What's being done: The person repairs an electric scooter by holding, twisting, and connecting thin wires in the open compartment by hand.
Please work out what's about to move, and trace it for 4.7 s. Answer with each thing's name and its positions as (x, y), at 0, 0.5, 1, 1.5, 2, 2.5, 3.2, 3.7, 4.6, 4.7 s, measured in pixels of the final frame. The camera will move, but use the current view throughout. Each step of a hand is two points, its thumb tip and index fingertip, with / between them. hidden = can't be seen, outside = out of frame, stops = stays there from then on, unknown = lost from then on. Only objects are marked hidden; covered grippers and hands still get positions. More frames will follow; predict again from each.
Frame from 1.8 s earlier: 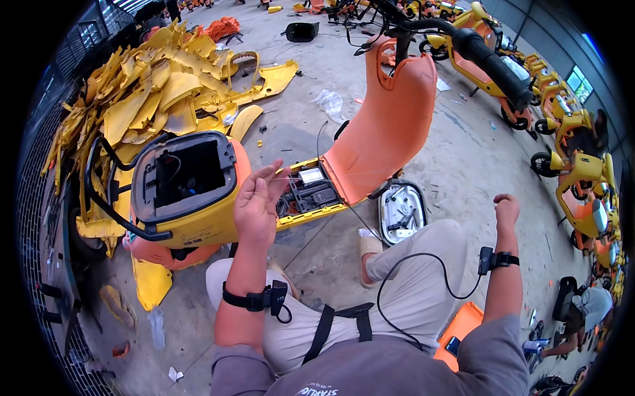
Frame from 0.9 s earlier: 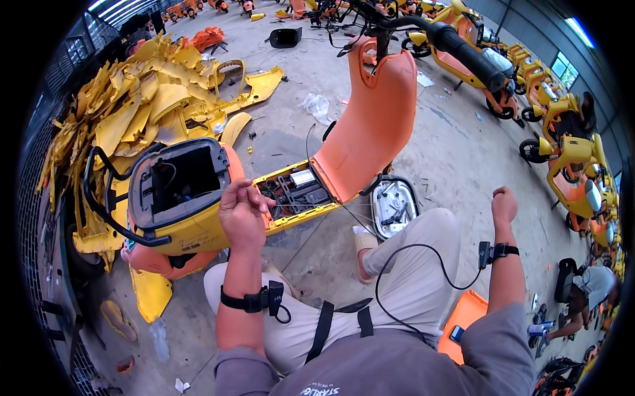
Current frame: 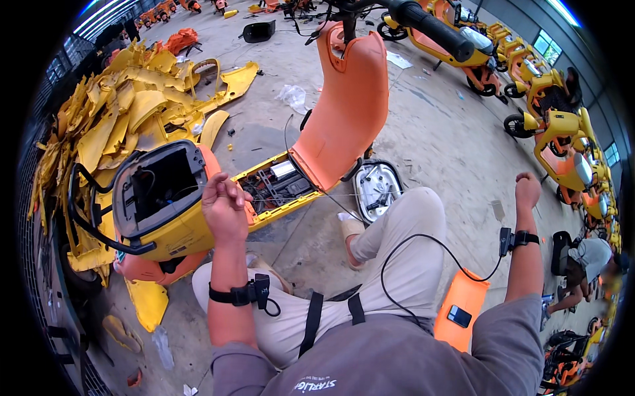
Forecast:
thin silver metal wire: (342, 194) (279, 187) (254, 189) (254, 181) (272, 183) (266, 189) (262, 185) (262, 186) (246, 175) (243, 175)
left hand: (220, 183)/(223, 174) (225, 181)/(231, 169) (185, 201)/(186, 188) (259, 193)/(255, 177) (280, 189)/(278, 181) (275, 192)/(278, 186) (260, 187)/(267, 183) (260, 189)/(261, 182) (238, 177)/(240, 170) (239, 176)/(241, 171)
right hand: (523, 182)/(518, 179) (465, 205)/(479, 210) (302, 192)/(298, 183) (285, 180)/(281, 176) (293, 182)/(288, 191) (289, 188)/(287, 204) (293, 194)/(286, 197) (294, 195)/(288, 193) (313, 178)/(289, 156) (320, 161)/(293, 149)

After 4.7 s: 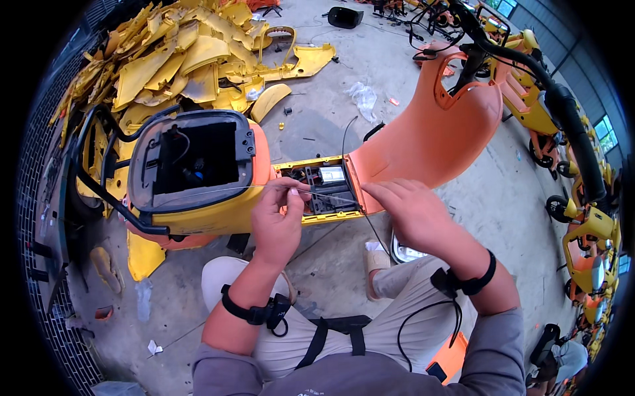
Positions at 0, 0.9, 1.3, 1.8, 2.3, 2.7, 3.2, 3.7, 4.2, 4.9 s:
thin silver metal wire: (303, 191) (316, 192) (312, 192) (344, 218) (336, 230) (322, 204) (276, 192) (315, 206) (296, 192) (312, 199)
left hand: (297, 189)/(301, 185) (303, 190)/(308, 186) (313, 195)/(314, 190) (303, 199)/(308, 193) (312, 216)/(313, 219) (299, 200)/(304, 197) (286, 192)/(285, 186) (305, 204)/(306, 197) (289, 195)/(288, 189) (304, 200)/(304, 193)
right hand: (397, 211)/(374, 186) (361, 214)/(357, 202) (358, 226)/(357, 220) (362, 192)/(353, 197) (378, 203)/(372, 204) (354, 217)/(348, 218) (346, 240)/(336, 241) (375, 194)/(371, 188) (351, 258)/(344, 247) (387, 192)/(383, 192)

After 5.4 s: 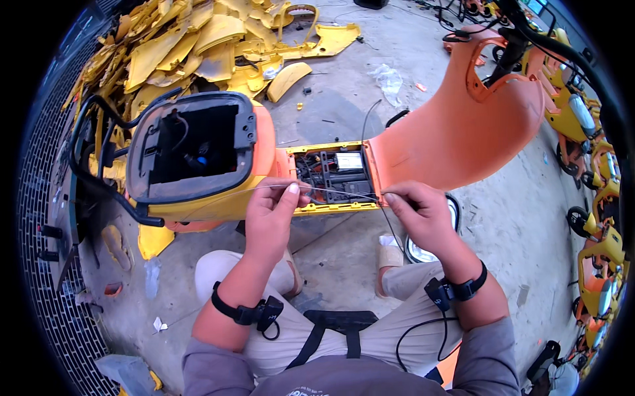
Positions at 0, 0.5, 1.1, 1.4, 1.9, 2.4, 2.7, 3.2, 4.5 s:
thin silver metal wire: (322, 190) (314, 185) hidden hidden hidden hidden (340, 180) (345, 194) (361, 186)
left hand: (294, 187)/(295, 184) (291, 183)/(295, 180) (310, 166)/(316, 164) (320, 168)/(320, 163) (320, 155)/(320, 150) (292, 160)/(297, 154) (342, 185)/(340, 177) (331, 202)/(354, 215) (339, 203)/(336, 190)
right hand: (391, 198)/(388, 194) (339, 216)/(339, 198) (378, 187)/(366, 176) (368, 200)/(364, 197) (361, 192)/(359, 189) (341, 195)/(342, 192) (366, 200)/(374, 205) (364, 203)/(377, 209) (386, 189)/(385, 186)

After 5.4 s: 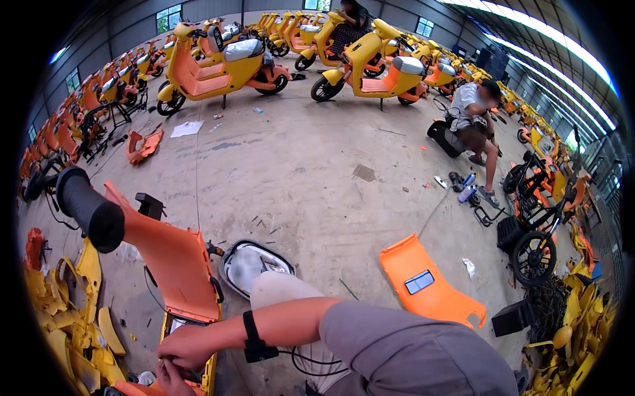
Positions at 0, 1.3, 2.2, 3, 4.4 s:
thin silver metal wire: hidden (180, 345) (175, 338) (185, 317) (217, 366)
left hand: (164, 359)/(164, 356) (201, 386)/(204, 381) (215, 390)/(215, 387) (224, 390)/(223, 384) outside
right hand: (176, 364)/(166, 358) (156, 296)/(155, 301) (132, 279)/(128, 278) (147, 255)/(146, 251) (198, 328)/(199, 336)

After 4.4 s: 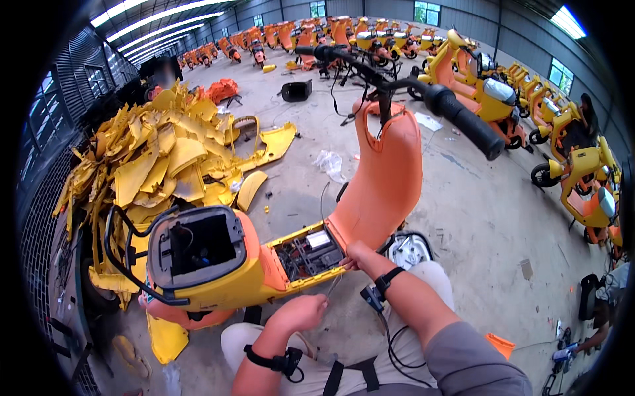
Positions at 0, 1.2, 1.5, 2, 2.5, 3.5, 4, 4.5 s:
thin silver metal wire: (335, 282) (338, 280) (335, 283) (333, 282) (317, 292) (335, 271) (336, 260) (338, 249)
left hand: (326, 306)/(322, 307) (320, 303)/(320, 302) (319, 304)/(325, 300) (316, 300)/(332, 281) (293, 281)/(297, 262) (322, 317)/(331, 316) (326, 317)/(332, 316) (321, 318)/(332, 316)
right hand: (348, 250)/(342, 255) (372, 321)/(378, 318) (376, 335)/(379, 326) (368, 331)/(375, 325) (366, 328)/(371, 329) (328, 212)/(314, 218) (339, 193)/(325, 200) (355, 175)/(341, 179)

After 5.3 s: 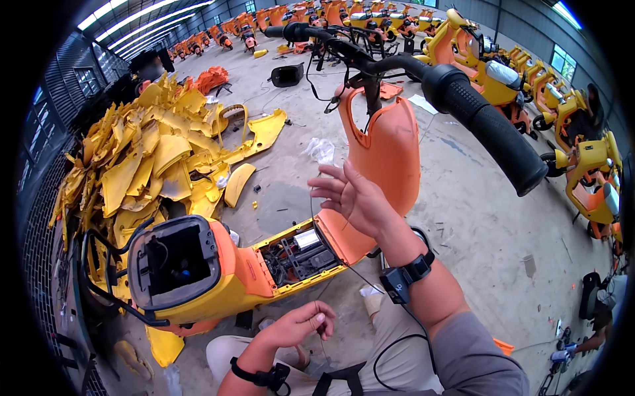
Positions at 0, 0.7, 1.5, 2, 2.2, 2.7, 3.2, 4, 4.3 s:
thin silver metal wire: (320, 317) (311, 247) (322, 230) (313, 218) (305, 200) (292, 193) (310, 267) (309, 274) (317, 278)
left hand: (324, 319)/(335, 319) (315, 254)/(324, 246) (304, 288)/(311, 282) (274, 256)/(287, 250) (274, 248)/(287, 238) (258, 255)/(270, 247) (281, 270)/(291, 274) (305, 291)/(316, 294) (307, 292)/(317, 300)
right hand: (350, 162)/(324, 167) (312, 237)/(301, 242) (333, 153)/(321, 159) (334, 165)/(334, 165) (327, 150)/(343, 139) (311, 130)/(308, 127) (324, 217)/(313, 216) (313, 258)/(301, 258) (311, 261)/(300, 260)

